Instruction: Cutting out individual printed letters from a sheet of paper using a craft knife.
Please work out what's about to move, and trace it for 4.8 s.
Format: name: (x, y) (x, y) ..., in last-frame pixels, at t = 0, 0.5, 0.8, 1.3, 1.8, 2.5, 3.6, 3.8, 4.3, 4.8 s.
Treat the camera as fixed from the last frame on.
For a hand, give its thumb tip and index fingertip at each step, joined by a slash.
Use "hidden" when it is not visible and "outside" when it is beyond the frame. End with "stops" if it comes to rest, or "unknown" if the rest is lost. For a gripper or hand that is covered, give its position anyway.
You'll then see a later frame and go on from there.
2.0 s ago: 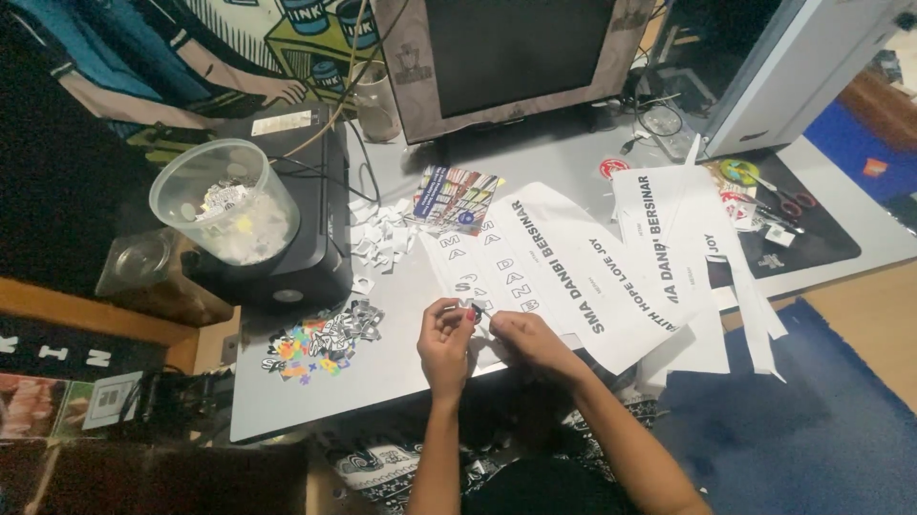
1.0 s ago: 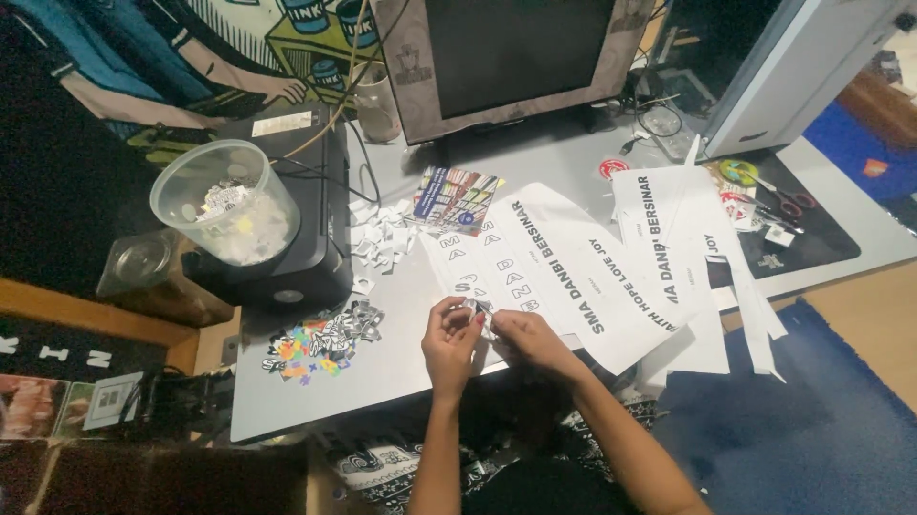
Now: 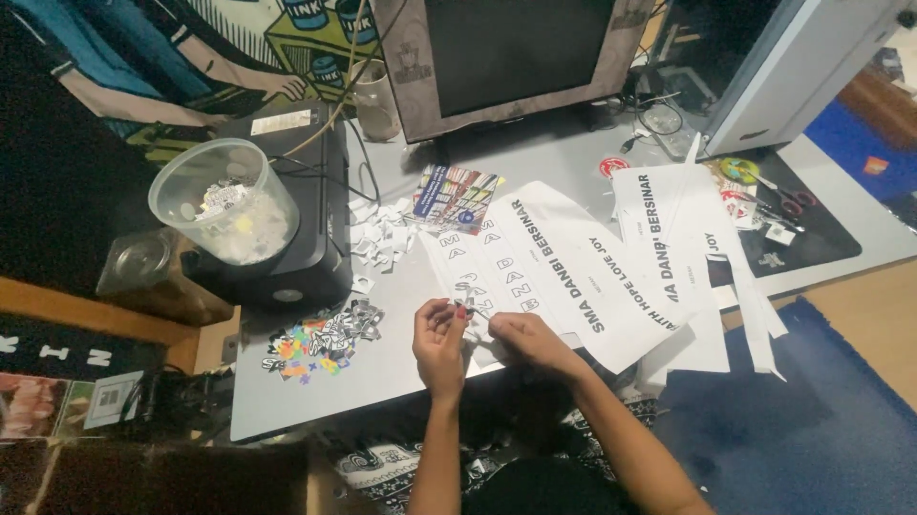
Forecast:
left hand: (461, 312)/(444, 303) (461, 311)/(455, 307) (464, 311)/(456, 305) (464, 313)/(456, 307) (459, 309)/(453, 305) (466, 313)/(456, 304) (466, 312)/(456, 306) (466, 311)/(457, 304) (466, 311)/(467, 311) (470, 311)/(474, 315)

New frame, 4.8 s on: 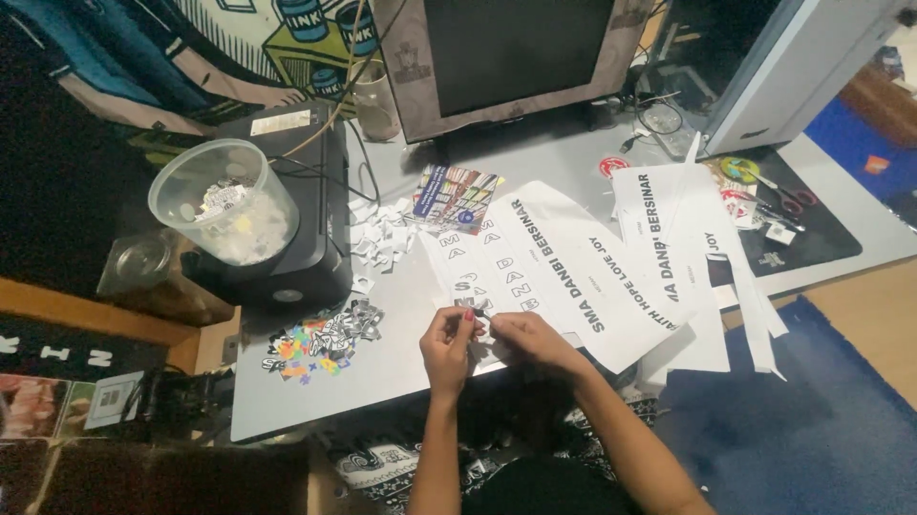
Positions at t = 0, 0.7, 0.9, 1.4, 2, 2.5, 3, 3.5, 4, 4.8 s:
small black craft snips: (486, 318) (485, 315) (485, 317) (485, 316) (486, 314) (488, 312) (502, 290) stops
small black paper letter cutout: (473, 313) (473, 311) (474, 311) (475, 312) (476, 310) (477, 309) (432, 313) (349, 326) hidden hidden
left hand: (470, 310)/(474, 315) (468, 310)/(475, 315) (470, 313)/(477, 318) (473, 313)/(478, 319) (474, 313)/(479, 318) (476, 311)/(481, 317) (432, 318)/(435, 316) (351, 336)/(348, 331) (440, 308)/(437, 307) (474, 300)/(444, 302)
right hand: (487, 322)/(498, 349) (490, 321)/(501, 348) (488, 321)/(499, 349) (489, 319)/(499, 350) (488, 320)/(496, 348) (492, 312)/(495, 343) (509, 294)/(502, 324) stops

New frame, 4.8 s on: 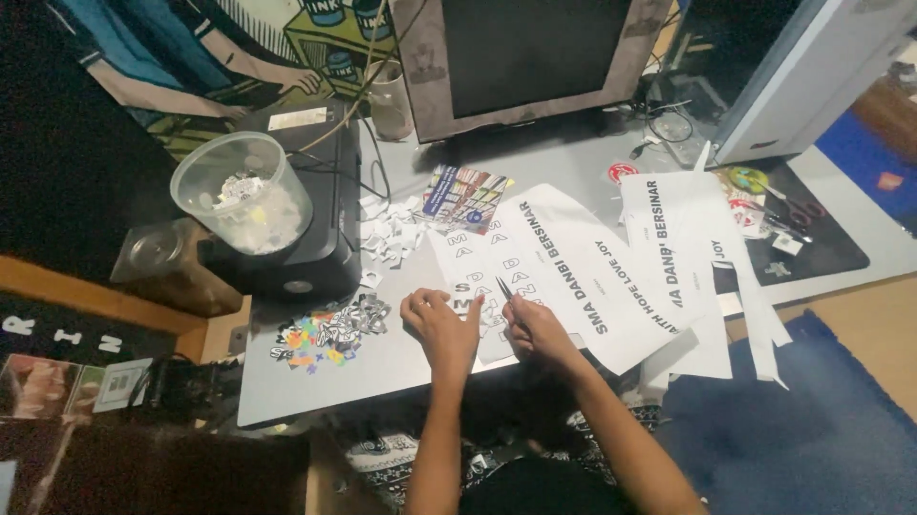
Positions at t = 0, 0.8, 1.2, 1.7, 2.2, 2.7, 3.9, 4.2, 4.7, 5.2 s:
small black craft snips: (506, 290) (509, 291) (521, 295) (487, 323) (495, 316) stops
paper scrap printed with bold letters S and M: (460, 298) (470, 303) (493, 305) (470, 290) (485, 299) (486, 301) stops
left hand: (478, 300)/(449, 301) (476, 311)/(469, 284) (487, 311)/(485, 304) (463, 304)/(459, 295) (480, 311)/(475, 303) stops
right hand: (510, 295)/(506, 324) (503, 304)/(496, 321) (498, 306)/(503, 304) (495, 309)/(494, 338) stops

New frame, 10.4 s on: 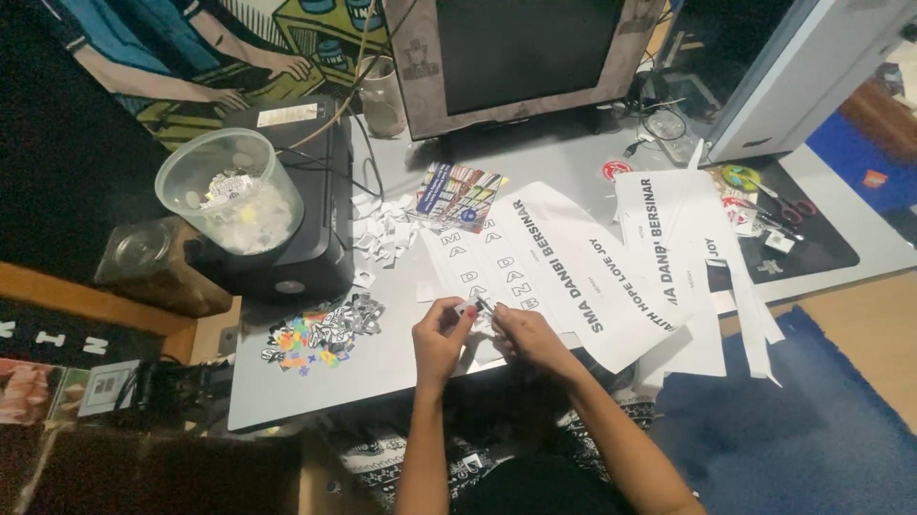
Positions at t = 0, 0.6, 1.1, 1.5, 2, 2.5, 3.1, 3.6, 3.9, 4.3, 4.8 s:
left hand: (475, 308)/(469, 305) (470, 305)/(459, 296) (472, 310)/(461, 295) (473, 311)/(462, 296) (473, 312)/(462, 296) (475, 313)/(463, 295) (475, 312)/(463, 295) (469, 308)/(459, 289) (469, 308)/(458, 290) (474, 312)/(464, 292) (477, 314)/(467, 291)

